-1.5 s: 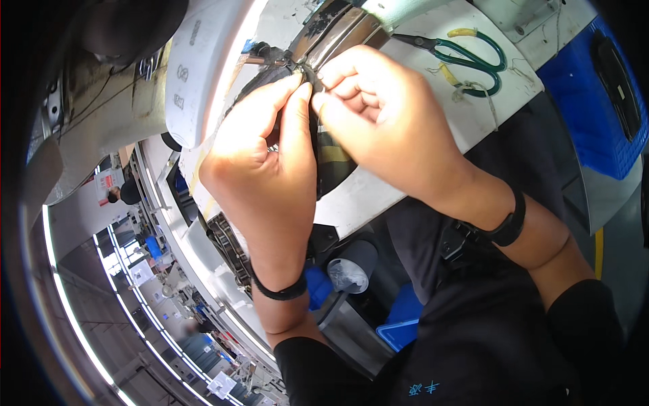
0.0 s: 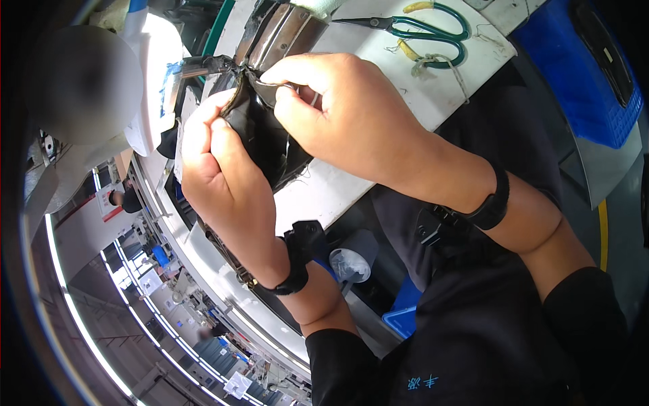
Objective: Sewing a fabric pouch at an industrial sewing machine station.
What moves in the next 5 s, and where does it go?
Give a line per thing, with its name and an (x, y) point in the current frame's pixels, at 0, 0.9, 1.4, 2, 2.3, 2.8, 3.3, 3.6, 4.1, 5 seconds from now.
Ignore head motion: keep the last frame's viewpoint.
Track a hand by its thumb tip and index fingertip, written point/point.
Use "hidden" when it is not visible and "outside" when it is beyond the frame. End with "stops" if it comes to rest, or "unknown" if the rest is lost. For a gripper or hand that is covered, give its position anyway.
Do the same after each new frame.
plaid zippered fabric pouch: (260, 132) (261, 135) (264, 136) (267, 128) (263, 130) (248, 139) (273, 133) (276, 134) (277, 126) (280, 140)
left hand: (218, 120)/(228, 95) (238, 105)/(233, 91) (240, 107)/(238, 90) (243, 94)/(240, 81) (239, 97)/(234, 86) (217, 102)/(215, 93) (252, 106)/(245, 91) (249, 97)/(244, 84) (258, 120)/(249, 74) (251, 116)/(247, 101)
right hand: (288, 99)/(295, 106) (297, 119)/(276, 98) (293, 117)/(274, 99) (280, 112)/(265, 98) (276, 114)/(261, 96) (290, 108)/(281, 105) (285, 105)/(270, 104) (281, 102)/(269, 89) (303, 102)/(285, 75) (278, 99)/(274, 102)

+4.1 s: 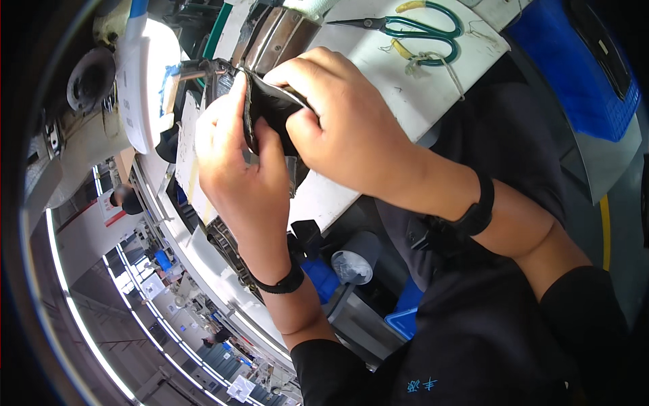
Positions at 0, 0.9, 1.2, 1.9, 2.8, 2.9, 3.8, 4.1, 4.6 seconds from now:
plaid zippered fabric pouch: (274, 127) (276, 141) (290, 146) (282, 135) (281, 156) (284, 161) (279, 143) (274, 148) (278, 156)
left hand: (255, 122)/(245, 77) (248, 118)/(244, 103) (271, 120)/(260, 101) (267, 108)/(256, 95) (243, 126)/(232, 91) (241, 126)/(233, 91) (243, 127)/(245, 95) (236, 120)/(238, 93) (242, 120)/(228, 95)
right hand: (298, 103)/(280, 77) (274, 101)/(271, 103) (287, 105)/(278, 94) (288, 106)/(277, 91) (278, 109)/(279, 88) (277, 110)/(277, 91) (287, 109)/(273, 91) (270, 100)/(266, 87) (264, 99)/(288, 102)

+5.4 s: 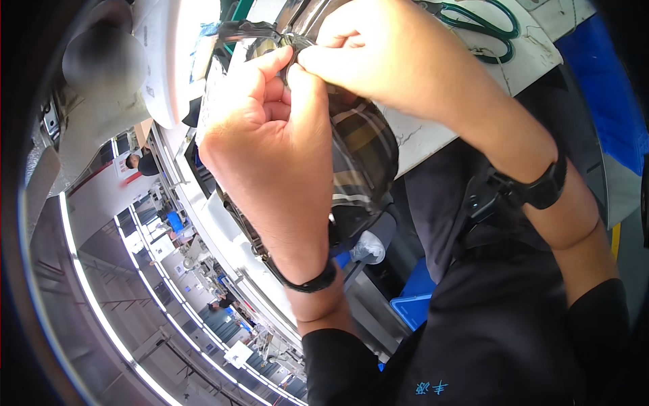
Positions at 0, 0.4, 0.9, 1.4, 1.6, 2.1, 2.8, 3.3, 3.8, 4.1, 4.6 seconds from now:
plaid zippered fabric pouch: (345, 152) (360, 150) (306, 143) (292, 148) (296, 145) (300, 140) (304, 133) (302, 137) (298, 139) (304, 142) (315, 148)
left hand: (306, 66)/(287, 52) (301, 73)/(282, 51) (267, 177)/(283, 149) (262, 185)/(244, 143) (277, 184)/(253, 138) (285, 176)/(259, 132) (279, 165)/(263, 125) (280, 167)/(277, 134) (276, 174)/(263, 135) (287, 173)/(264, 134) (298, 190)/(279, 152)
right hand: (318, 49)/(348, 63) (309, 57)/(336, 75) (308, 55)/(339, 81) (298, 68)/(315, 95) (305, 58)/(340, 91) (327, 56)/(359, 70) (327, 68)/(363, 86) (316, 65)/(349, 84) (312, 66)/(337, 77) (308, 71)/(326, 73) (322, 66)/(328, 63)

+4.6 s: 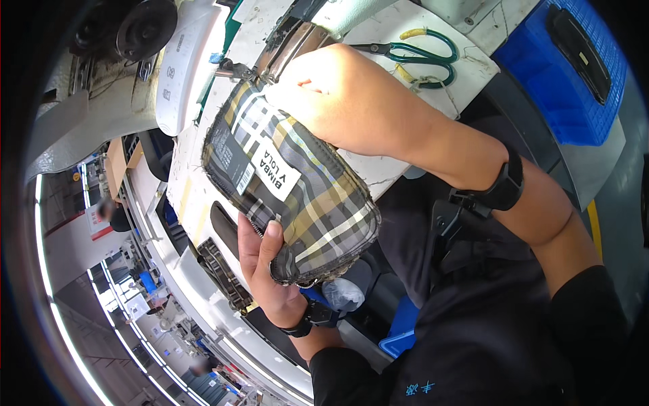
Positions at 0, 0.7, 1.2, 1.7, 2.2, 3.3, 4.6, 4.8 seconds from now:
plaid zippered fabric pouch: (288, 184) (295, 172) (297, 164) (271, 150) (251, 139) (258, 154) (274, 193) (288, 223)
green-handled scissors: (410, 54) (410, 54) (410, 54) (410, 54) (410, 54) (421, 73) (384, 61) (385, 60)
left hand: (275, 226)/(254, 194) (285, 216)/(265, 184) (284, 223)/(252, 193) (253, 203)/(230, 180) (227, 180)/(208, 161) (261, 182)/(258, 168) (303, 209)/(289, 205) (273, 255)/(272, 248)
right hand: (292, 107)/(297, 105) (315, 140)/(330, 155) (311, 123)/(318, 130) (301, 116)/(309, 120) (287, 101)/(308, 110) (448, 86)/(448, 66) (402, 60)/(393, 46) (405, 58)/(398, 46)

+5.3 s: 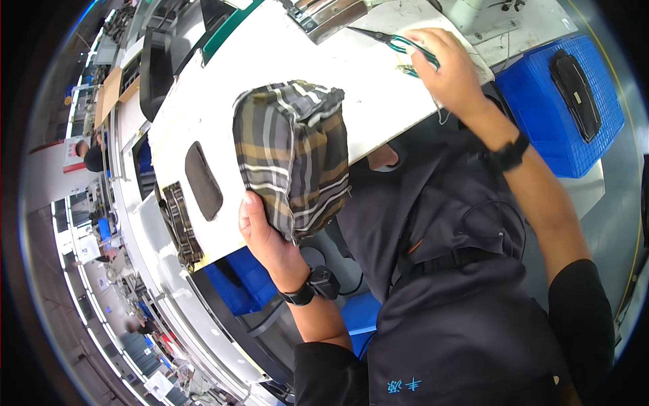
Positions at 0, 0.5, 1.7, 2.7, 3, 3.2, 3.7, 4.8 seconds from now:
plaid zippered fabric pouch: (291, 157) (349, 170) (367, 185) (387, 162) (341, 185) (335, 166) (343, 176) (378, 167)
left hand: (241, 191)/(262, 177) (338, 192)/(337, 178) (304, 169)/(330, 182) (342, 184)/(317, 148) (327, 183)/(289, 160) (328, 172)/(284, 149) (336, 170)/(308, 134) (334, 133)/(335, 93)
right hand: (412, 50)/(409, 34) (346, 142)/(360, 142) (391, 190)/(399, 183) (422, 113)/(398, 122) (415, 110)/(405, 103) (373, 188)/(352, 119) (356, 163)/(323, 133) (382, 137)/(363, 90)

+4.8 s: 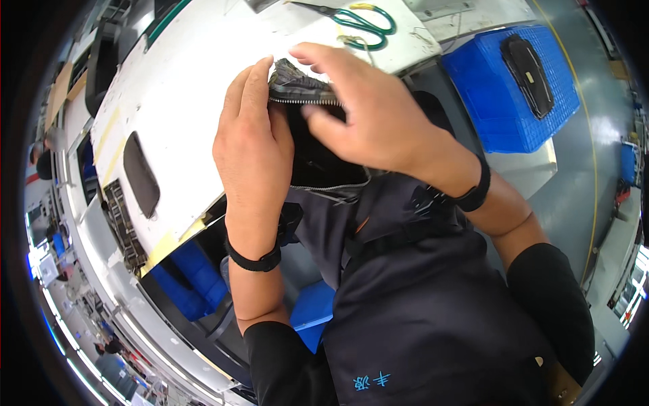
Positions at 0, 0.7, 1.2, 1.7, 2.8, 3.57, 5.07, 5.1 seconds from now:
plaid zippered fabric pouch: (314, 137) (327, 134) (329, 129) (345, 168) (374, 193) (375, 189) (373, 164) (372, 163)
left hand: (267, 104)/(270, 60) (277, 128)/(268, 58) (287, 100)/(303, 61) (306, 129)/(303, 110) (318, 141)/(335, 150) (323, 133)/(342, 142) (323, 139)/(344, 134) (321, 139)/(343, 135)
right hand: (318, 104)/(299, 54) (322, 99)/(301, 71) (322, 99)/(311, 68) (342, 126)/(334, 128) (342, 124)/(333, 130) (344, 128)/(339, 128) (359, 109)/(360, 102) (358, 108)/(360, 103)

